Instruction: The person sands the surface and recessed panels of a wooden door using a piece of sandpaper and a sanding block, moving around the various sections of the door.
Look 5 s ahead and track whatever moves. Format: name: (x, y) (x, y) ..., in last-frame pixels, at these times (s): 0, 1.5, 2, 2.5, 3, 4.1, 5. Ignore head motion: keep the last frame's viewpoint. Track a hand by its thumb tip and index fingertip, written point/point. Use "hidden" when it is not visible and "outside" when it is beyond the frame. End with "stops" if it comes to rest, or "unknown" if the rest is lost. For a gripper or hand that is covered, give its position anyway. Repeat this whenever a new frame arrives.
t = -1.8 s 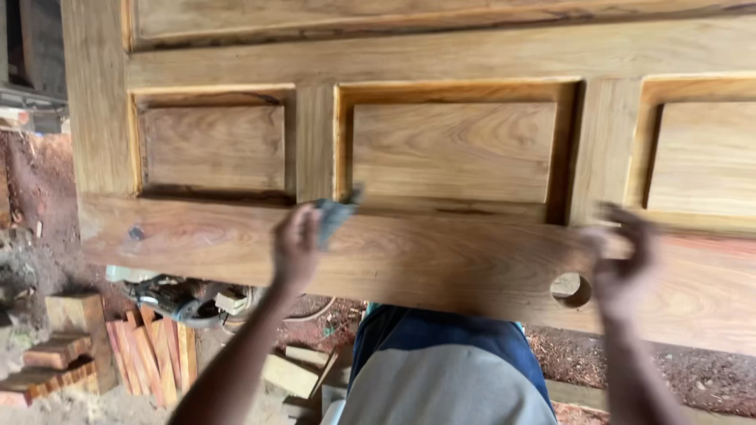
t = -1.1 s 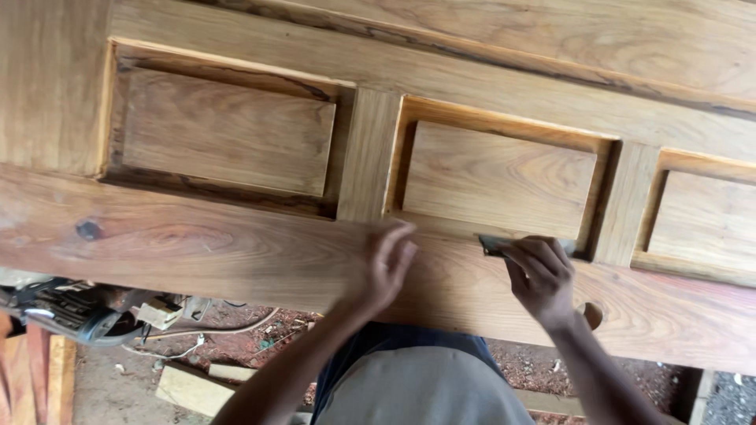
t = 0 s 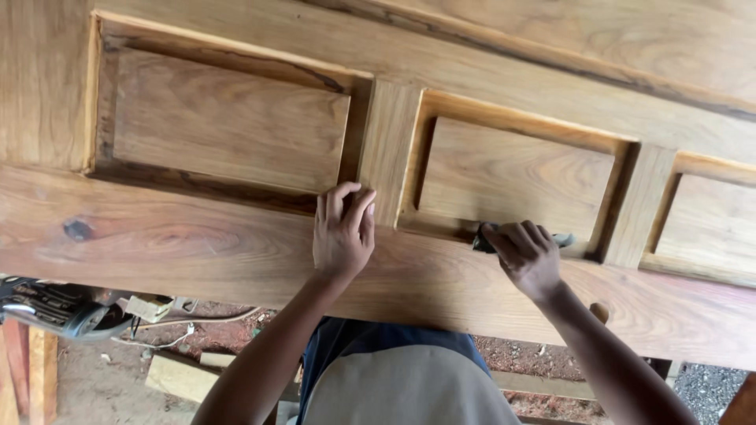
folded dark grey-green sandpaper: (506, 238) (483, 236) (615, 308) (586, 275) (530, 235) (486, 234) (548, 243)
left hand: (368, 205)/(376, 193) (394, 211)/(398, 193) (531, 239)/(544, 216) (418, 184)/(417, 172) (416, 188)/(415, 181) (408, 197)/(412, 185) (360, 246)/(355, 219)
right hand: (502, 239)/(486, 231) (463, 230)/(448, 224) (617, 290)/(621, 295) (584, 260)/(596, 249) (528, 240)/(537, 239) (492, 235)/(482, 222) (553, 242)/(567, 248)

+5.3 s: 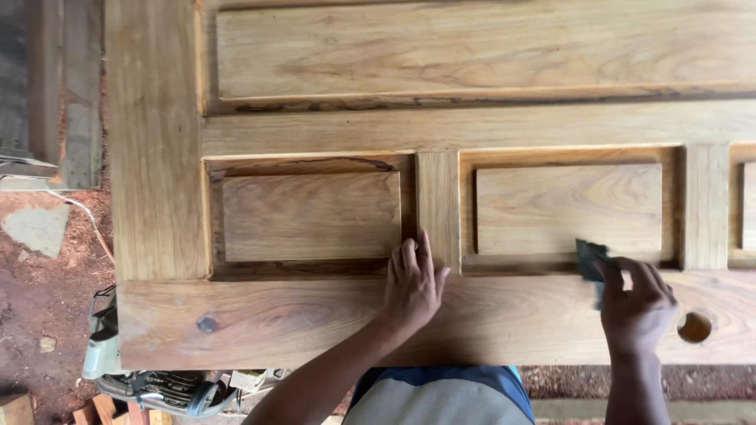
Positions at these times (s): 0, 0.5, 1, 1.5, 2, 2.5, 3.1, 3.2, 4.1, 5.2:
folded dark grey-green sandpaper: (593, 264) (509, 336) (409, 173) (410, 189) (418, 216) (403, 209) (417, 208) (409, 164) (581, 142) (589, 291)
left hand: (448, 268)/(423, 231) (415, 279)/(409, 257) (327, 255)/(318, 243) (311, 259)/(306, 255) (309, 262)/(304, 260) (309, 261)/(305, 259) (309, 261)/(306, 257) (310, 260)/(307, 257) (401, 188)/(385, 166) (424, 295)/(420, 266)
right hand: (601, 259)/(612, 264) (509, 329)/(515, 336) (429, 196)/(412, 212) (424, 231)/(417, 236) (429, 260)/(425, 264) (432, 260)/(411, 247) (435, 244)/(420, 250) (425, 209)/(424, 212) (632, 89)/(635, 110) (599, 270)/(598, 268)

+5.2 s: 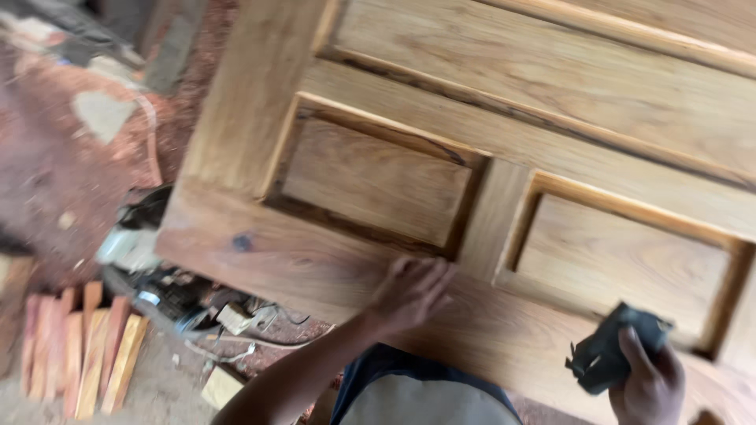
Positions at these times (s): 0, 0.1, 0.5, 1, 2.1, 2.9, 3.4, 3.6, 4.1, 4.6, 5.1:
folded dark grey-green sandpaper: (612, 347) (631, 322) (516, 239) (515, 241) (509, 241) (530, 245) (501, 261) (519, 193) (506, 233) (511, 216) (522, 180)
left hand: (450, 296)/(455, 268) (430, 276)/(430, 259) (454, 250)/(458, 241) (487, 164)/(486, 157) (489, 164)/(487, 158) (520, 225)/(521, 220) (489, 211)/(507, 201) (487, 204)/(503, 191) (482, 194)/(496, 175) (487, 200)/(501, 183) (490, 204)/(503, 186)
right hand: (629, 329)/(628, 328) (636, 307)/(633, 306) (514, 236)/(514, 246) (511, 222)/(531, 240) (512, 224)/(524, 234) (523, 257)/(527, 234) (492, 291)/(500, 265) (512, 223)/(527, 189) (504, 275)/(507, 232) (510, 260)/(510, 213) (521, 216)/(524, 184)

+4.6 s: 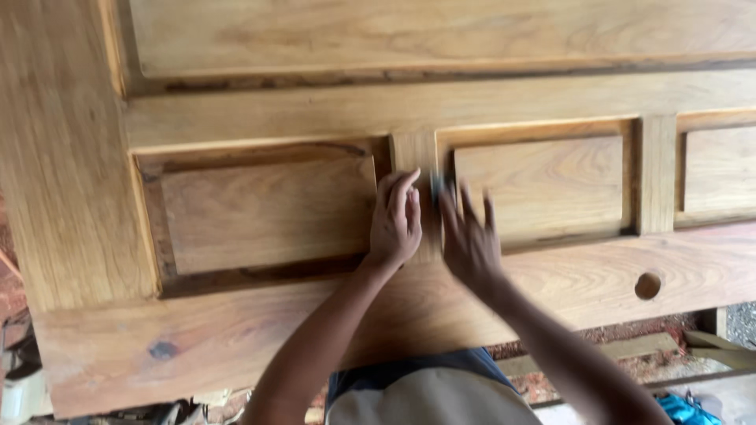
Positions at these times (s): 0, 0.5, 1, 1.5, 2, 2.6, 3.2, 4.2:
folded dark grey-green sandpaper: (441, 189) (437, 145) (476, 173) (536, 213) (444, 173) (445, 186) stops
left hand: (412, 190)/(419, 168) (416, 192)/(423, 169) (452, 179)/(458, 160) (509, 259)/(495, 272) (386, 261)/(377, 268) (381, 264)/(376, 271) stops
right hand: (455, 231)/(439, 188) (449, 182)/(440, 149) (493, 185)/(484, 161) (548, 205)/(553, 202) (456, 213)/(449, 215) (465, 206)/(453, 221) (455, 220)/(448, 228) (469, 211)/(458, 229)

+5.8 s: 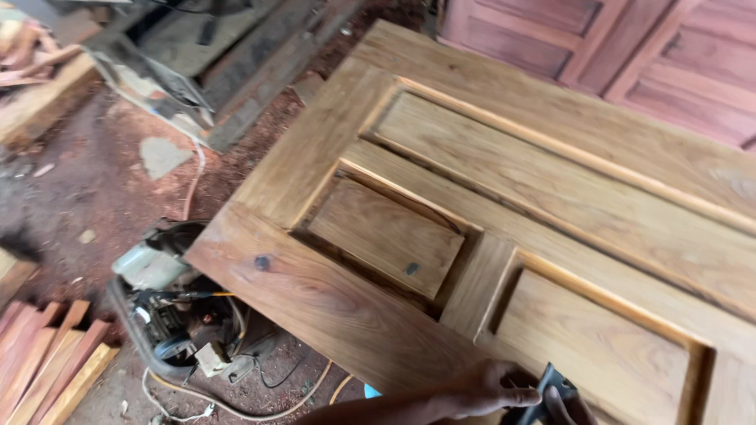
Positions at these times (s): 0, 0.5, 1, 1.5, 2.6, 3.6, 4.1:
folded dark grey-green sandpaper: (548, 394) (550, 307) (509, 250) (504, 262) (607, 404) (566, 366) (528, 353)
left hand: (537, 399)/(537, 394) (464, 331)/(466, 326) (424, 292)/(425, 289) (423, 291)/(425, 289) (519, 360)/(500, 326) (469, 293)/(469, 275) (463, 293)/(467, 275)
right hand: (544, 400)/(535, 384) (551, 309)/(547, 311) (514, 276)/(505, 281) (498, 306)/(496, 315) (601, 403)/(602, 400) (547, 363)/(538, 357) (517, 350)/(508, 341)

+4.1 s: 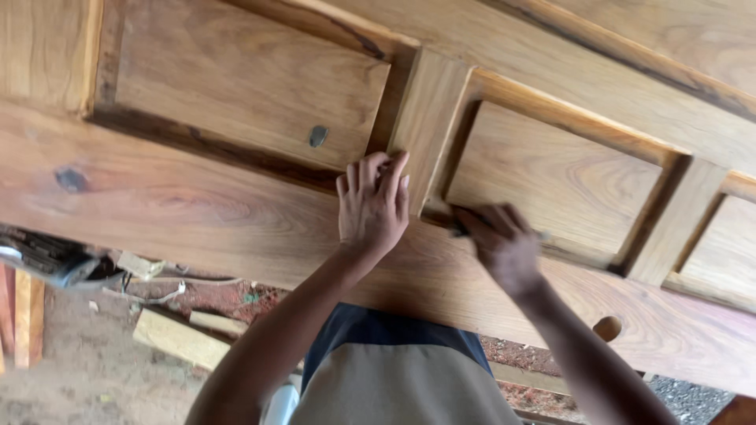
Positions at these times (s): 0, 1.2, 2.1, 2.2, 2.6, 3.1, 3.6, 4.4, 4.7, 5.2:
folded dark grey-green sandpaper: (487, 229) (480, 77) (573, 111) (667, 134) (617, 274) (622, 125) (687, 130) (708, 291) (707, 275) (580, 124)
left hand: (401, 179)/(404, 154) (443, 101)/(436, 83) (444, 101)/(442, 86) (454, 103)/(451, 92) (648, 258)/(639, 260) (621, 164)/(637, 152) (669, 178)/(683, 165) (684, 332)/(717, 339) (689, 314)/(700, 310) (584, 173)/(600, 155)
right hand: (473, 227)/(464, 218) (480, 89)/(495, 86) (561, 108)/(575, 110) (656, 131)/(658, 135) (630, 255)/(638, 243) (736, 241)/outside (753, 238)/outside outside outside (755, 230)/(750, 231)

